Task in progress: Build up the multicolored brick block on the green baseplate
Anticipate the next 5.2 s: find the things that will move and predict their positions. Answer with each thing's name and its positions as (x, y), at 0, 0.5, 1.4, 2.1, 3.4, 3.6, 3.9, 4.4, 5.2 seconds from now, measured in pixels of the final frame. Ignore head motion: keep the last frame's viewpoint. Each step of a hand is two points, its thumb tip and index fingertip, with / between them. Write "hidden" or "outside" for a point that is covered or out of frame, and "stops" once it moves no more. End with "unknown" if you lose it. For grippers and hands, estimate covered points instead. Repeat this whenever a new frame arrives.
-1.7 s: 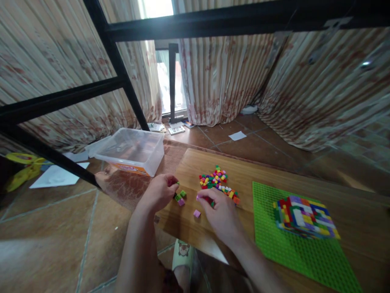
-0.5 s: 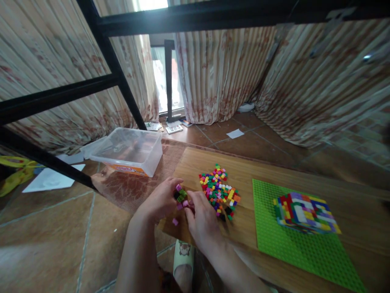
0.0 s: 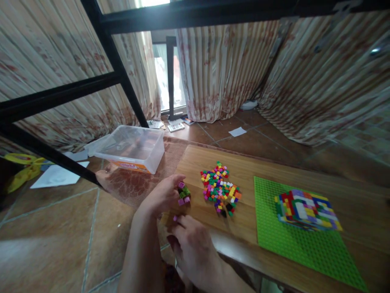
pink square brick: (175, 218) (180, 206) stops
black brick: (229, 208) (224, 213) (211, 220) (192, 203) stops
black brick: (224, 213) (217, 216) (207, 222) (184, 205) stops
orange square brick: (238, 195) (238, 195) (238, 195) (238, 195) hidden hidden (245, 197) (242, 195) (315, 190)
right hand: (176, 233)/(170, 235) (216, 212)/(213, 209) (213, 223)/(207, 221) (201, 202)/(195, 202) (211, 197)/(208, 197) (219, 198)/(215, 197) (248, 199)/(241, 195) (245, 198)/(240, 198) (325, 193)/(311, 188)

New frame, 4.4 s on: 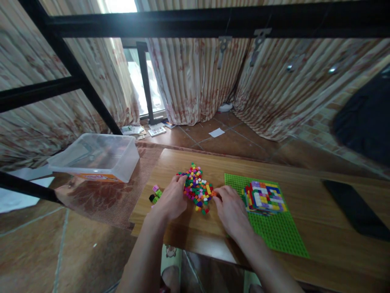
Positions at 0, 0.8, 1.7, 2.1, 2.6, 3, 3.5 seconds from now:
orange square brick: (214, 194) (267, 181) (280, 184) stops
left hand: (182, 197)/(190, 182) (236, 192)/(238, 181) (259, 190)/(255, 179) (259, 189)/(255, 177) (274, 195)/(279, 181) (276, 192)/(283, 182) (277, 192)/(282, 183)
right hand: (216, 196)/(212, 196) (273, 183)/(265, 180) (283, 186)/(273, 183) (282, 187)/(270, 181) (282, 184)/(271, 181) (282, 182)/(277, 180) (283, 183)/(278, 182)

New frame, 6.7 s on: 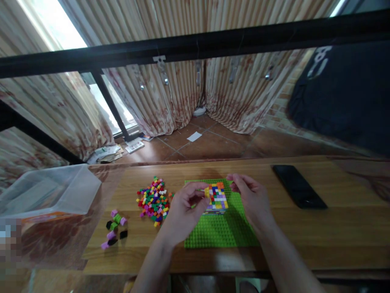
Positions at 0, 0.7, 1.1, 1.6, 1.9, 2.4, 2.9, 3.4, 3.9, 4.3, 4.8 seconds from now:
long yellow brick: (207, 191) (221, 190) (225, 190) (226, 190) (225, 190) (225, 191) stops
left hand: (211, 200)/(211, 188) (224, 198)/(224, 187) (225, 200)/(226, 184) (216, 197)/(221, 185) (217, 197)/(225, 194) (215, 200)/(230, 192) (216, 199)/(229, 192) (190, 188)/(198, 180) (165, 201)/(170, 198) (173, 199)/(176, 200) (192, 195)/(195, 195)
right hand: (235, 175)/(230, 177) (232, 180)/(229, 187) (226, 195)/(221, 198) (227, 193)/(232, 204) (224, 193)/(228, 203) (225, 194)/(229, 203) (224, 196)/(228, 203) (237, 181)/(236, 191) (231, 186)/(232, 195) (228, 186)/(229, 194) (219, 192)/(216, 190)

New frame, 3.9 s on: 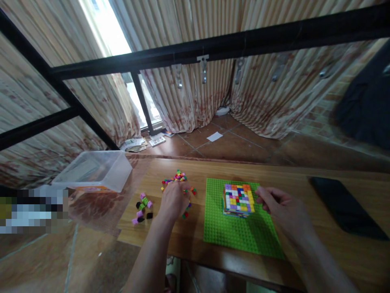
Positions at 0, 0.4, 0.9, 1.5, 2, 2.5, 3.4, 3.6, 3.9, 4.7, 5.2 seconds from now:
small green brick: hidden hidden (220, 189) (241, 191) (270, 184) (261, 187) hidden hidden hidden hidden hidden
left hand: (186, 193)/(191, 192) (194, 193)/(196, 194) (216, 191)/(219, 191) (241, 198)/(242, 197) (238, 197)/(241, 196) (241, 192)/(249, 197) (244, 191)/(250, 183) (243, 192)/(250, 184) (244, 190)/(250, 184) (240, 186)/(247, 176) (243, 187)/(246, 175)
right hand: (257, 189)/(256, 198) (254, 189)/(253, 197) (246, 192)/(242, 190) (241, 195)/(239, 195) (272, 184)/(270, 188) (262, 185)/(260, 186) (255, 189)/(250, 191) stops

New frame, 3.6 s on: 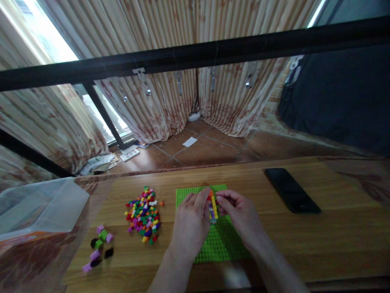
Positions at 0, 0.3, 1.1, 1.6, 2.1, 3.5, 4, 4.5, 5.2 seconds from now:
left hand: (206, 201)/(212, 192) (207, 200)/(212, 191) (203, 196)/(208, 184) (206, 196)/(208, 183) (206, 195)/(207, 183) (205, 205)/(211, 203) (207, 204)/(212, 198) (206, 203)/(211, 197) (207, 204)/(210, 192)

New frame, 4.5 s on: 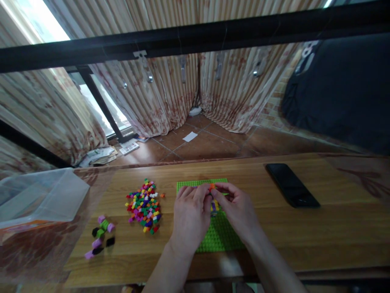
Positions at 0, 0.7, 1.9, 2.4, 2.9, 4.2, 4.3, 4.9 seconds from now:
small purple brick: hidden hidden hidden hidden (180, 200) (210, 191) (211, 192) hidden
left hand: (207, 195)/(212, 190) (208, 196)/(212, 185) (152, 222)/(158, 217) (157, 215)/(162, 214) (177, 202)/(182, 203) (209, 197)/(212, 191) stops
right hand: (212, 189)/(212, 186) (211, 188)/(210, 187) (219, 193)/(217, 195) (219, 193)/(216, 195) (219, 192)/(213, 194) (217, 189)/(213, 189) stops

